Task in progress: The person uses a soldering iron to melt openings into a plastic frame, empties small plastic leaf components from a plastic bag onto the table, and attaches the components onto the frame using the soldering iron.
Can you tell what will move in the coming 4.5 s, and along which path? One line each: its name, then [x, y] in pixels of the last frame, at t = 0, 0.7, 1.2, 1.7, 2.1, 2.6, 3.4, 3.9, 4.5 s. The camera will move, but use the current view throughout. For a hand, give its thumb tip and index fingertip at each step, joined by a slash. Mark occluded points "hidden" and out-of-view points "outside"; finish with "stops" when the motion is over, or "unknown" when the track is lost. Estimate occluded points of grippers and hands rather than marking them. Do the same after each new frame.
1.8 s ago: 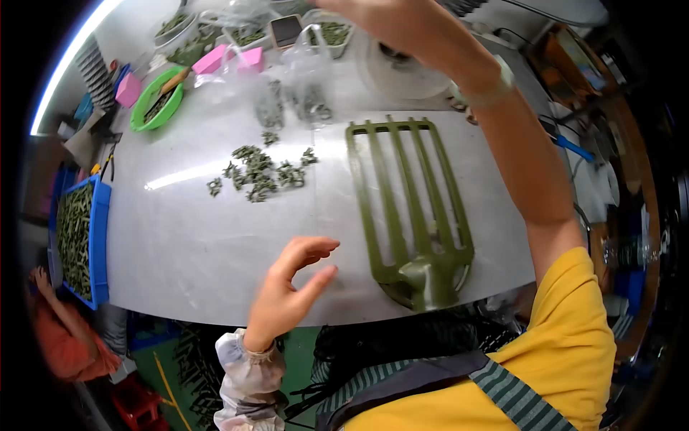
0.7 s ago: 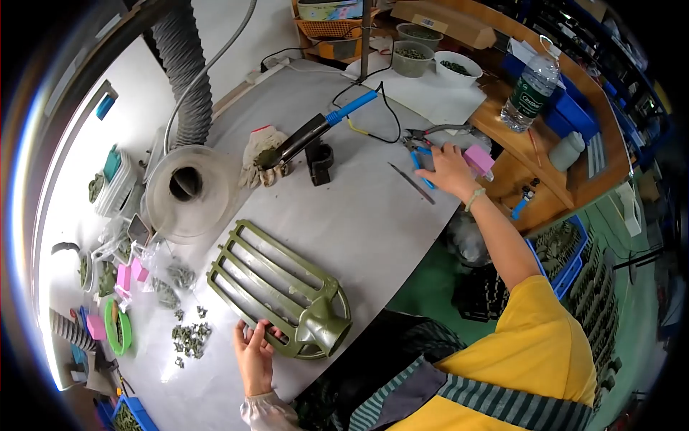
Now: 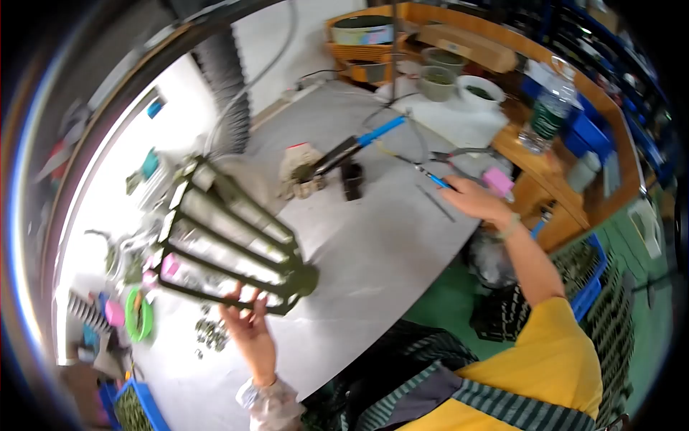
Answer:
green slotted plastic frame: [229, 239] [230, 257] [245, 257] [246, 247] [246, 247] [235, 241] [239, 228] stops
blue-handled cutting pliers: [435, 179] [228, 200] [215, 207] [409, 224] [413, 218] [419, 214] stops
blue-handled soldering iron: [361, 141] [361, 141] [361, 141] [361, 141] [361, 141] [357, 142] [339, 229] [353, 244] [336, 262]
left hand: [258, 306]/[224, 291] [154, 222]/[154, 198] [180, 215]/[176, 204] [136, 301]/[133, 298] [225, 339]/[188, 283] [189, 258]/[175, 239] [176, 198]/[168, 190] stops
right hand: [441, 194]/[443, 189] [274, 233]/[254, 156] [257, 227]/[239, 173] [425, 241]/[416, 216] [405, 206]/[412, 188] [375, 114]/[371, 126] [362, 248]/[354, 240] [377, 263]/[369, 256] [360, 283]/[350, 278]

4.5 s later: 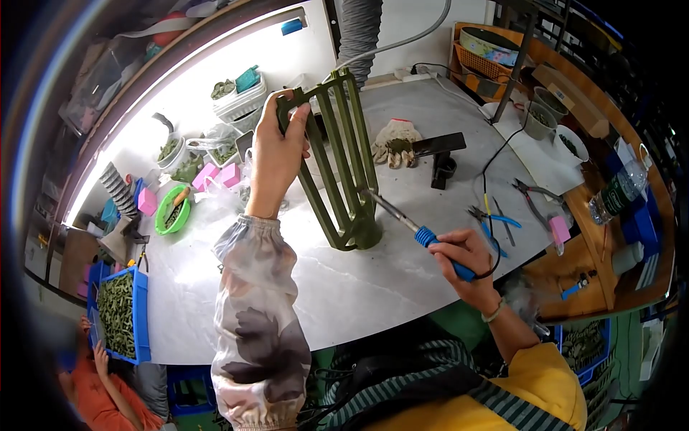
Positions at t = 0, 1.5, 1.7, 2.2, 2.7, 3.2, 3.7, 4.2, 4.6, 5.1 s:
green slotted plastic frame: [337, 164] [335, 163] [332, 165] [319, 168] [317, 169] [323, 172] [326, 173] [328, 174] [323, 177] [323, 184]
blue-handled soldering iron: [420, 232] [411, 255] [412, 263] [419, 289] [402, 303] [390, 287] [396, 277] [395, 291] [433, 283] [420, 260]
left hand: [308, 107]/[297, 98] [307, 106]/[295, 97] [302, 111]/[288, 101] [275, 119]/[265, 110] [261, 138]/[252, 125] [267, 156]/[252, 141] [273, 163]/[256, 151] [275, 168]/[266, 172] [260, 177]/[250, 175] [265, 200]/[257, 202]
right hand: [438, 257]/[434, 247] [432, 287]/[425, 277] [433, 289]/[426, 279] [441, 313]/[433, 309] [422, 330]/[416, 323] [406, 321]/[406, 308] [417, 309]/[413, 303] [413, 325]/[410, 318] [445, 314]/[445, 305] [435, 283]/[435, 274]

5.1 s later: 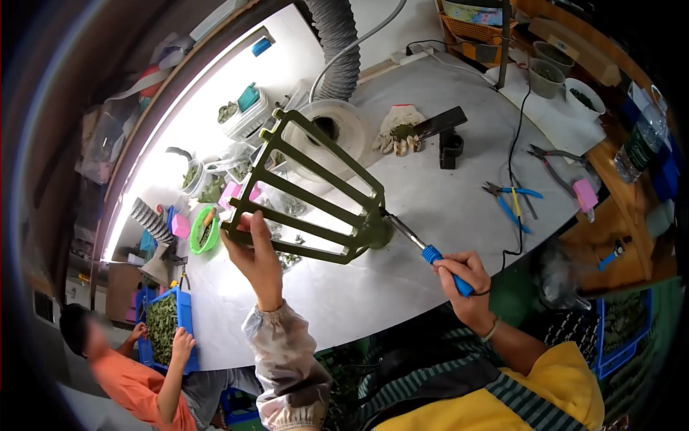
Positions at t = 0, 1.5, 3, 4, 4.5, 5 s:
green slotted plastic frame: [310, 191] [394, 238] [399, 244] stops
blue-handled soldering iron: [425, 249] [456, 189] [444, 151] [443, 155] [453, 154] [457, 155]
left hand: [258, 216]/[254, 219] [339, 229]/[356, 235] [257, 181]/[250, 171] [271, 180]/[250, 171] [294, 161]/[291, 148] [279, 158]/[279, 151]
right hand: [442, 271]/[439, 263] [488, 203]/[478, 201] [473, 155]/[467, 152] [472, 158]/[464, 154] [480, 157]/[475, 152] [485, 158]/[479, 153]

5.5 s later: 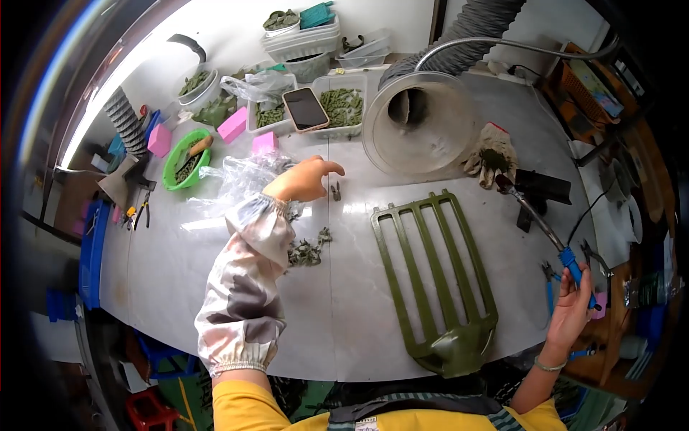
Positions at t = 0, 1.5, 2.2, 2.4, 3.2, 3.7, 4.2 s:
blue-handled soldering iron: [563, 250] [564, 234] [559, 229] [559, 233] [565, 276] [558, 291] [592, 200]
clear plastic bag of rings: [258, 178] [258, 178] [258, 178] [258, 178] [258, 178] [258, 178] [278, 197]
left hand: [325, 189]/[336, 174] [339, 194]/[340, 186] [347, 315]/[357, 301] [339, 312]/[349, 299] [359, 346]/[358, 343] [258, 192]/[233, 175] [267, 196]/[265, 185]
right hand: [589, 277]/[581, 263] [595, 263]/[586, 246] [586, 259]/[578, 240] [585, 264]/[578, 244] [600, 304]/[589, 293] [595, 312]/[583, 307] [621, 208]/[611, 209]

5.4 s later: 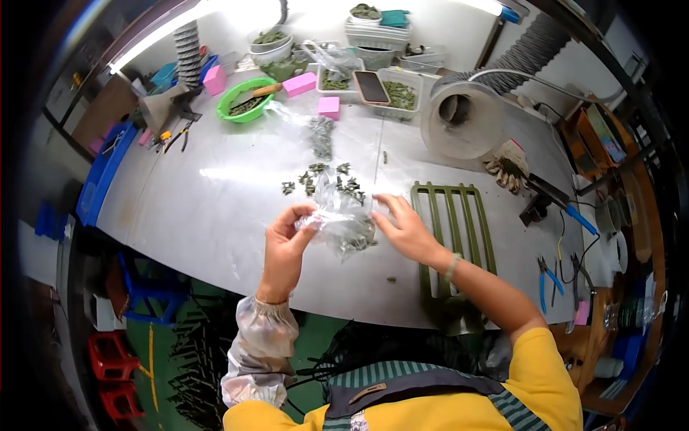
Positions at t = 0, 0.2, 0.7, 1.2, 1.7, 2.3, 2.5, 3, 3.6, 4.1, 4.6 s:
clear plastic bag of rings: [342, 221] [289, 265] [276, 266] [318, 249] [318, 255] [315, 254] [322, 252] [336, 270] [328, 244] [350, 234] [330, 204]
pile of small green leaf components: [326, 181] [324, 184] [283, 202] [286, 204] [286, 204] [286, 204] [286, 204] [286, 204] [280, 194] [266, 196] [264, 199]
left hand: [316, 223]/[317, 213] [278, 265]/[279, 254] [253, 269]/[254, 253] [288, 245]/[291, 234] [303, 274]/[299, 271] [300, 259]/[301, 259] [314, 262]/[317, 260] [336, 263]/[340, 260] [319, 213]/[316, 200] [290, 219]/[289, 204] [296, 226]/[291, 205]
right hand: [372, 217]/[377, 197] [323, 203]/[354, 163] [291, 196]/[295, 178] [355, 238]/[352, 239] [354, 257]/[355, 248] [359, 273]/[371, 268] [352, 279]/[365, 269] [352, 266]/[358, 260] [349, 226]/[353, 226] [361, 202]/[369, 207] [343, 156]/[352, 164]

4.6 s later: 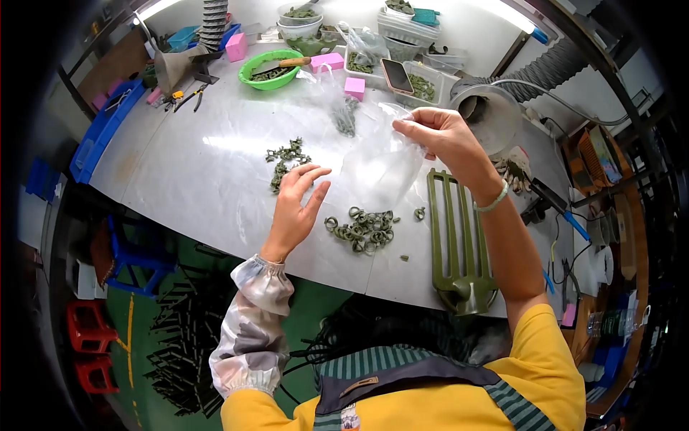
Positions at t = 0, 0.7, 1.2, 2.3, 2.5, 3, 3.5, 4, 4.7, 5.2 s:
clear plastic bag of rings: [383, 164] [309, 209] [339, 175] [329, 197] [334, 200] [330, 181] [337, 176] [344, 172] [318, 179] [364, 169]
clear plastic bag of small parts: [342, 113] [334, 92] [356, 131] [367, 150] [368, 150] [373, 146] [369, 146] [372, 142] [382, 104] [390, 151]
left hand: [328, 189]/[324, 168] [294, 176]/[301, 189] [334, 160]/[326, 139] [338, 159]/[335, 159] [352, 168]/[347, 155] [351, 136]/[350, 139] [365, 146]/[356, 140] [361, 130]/[360, 129] [328, 141]/[329, 138] [343, 160]/[356, 156]
right hand: [398, 123]/[400, 134] [330, 113]/[344, 100] [364, 116]/[352, 123] [400, 139]/[397, 139] [400, 133]/[396, 134] [407, 129]/[407, 127] [380, 138]/[381, 132] [385, 129]/[386, 117] [396, 94]/[393, 90] [346, 217]/[338, 209]

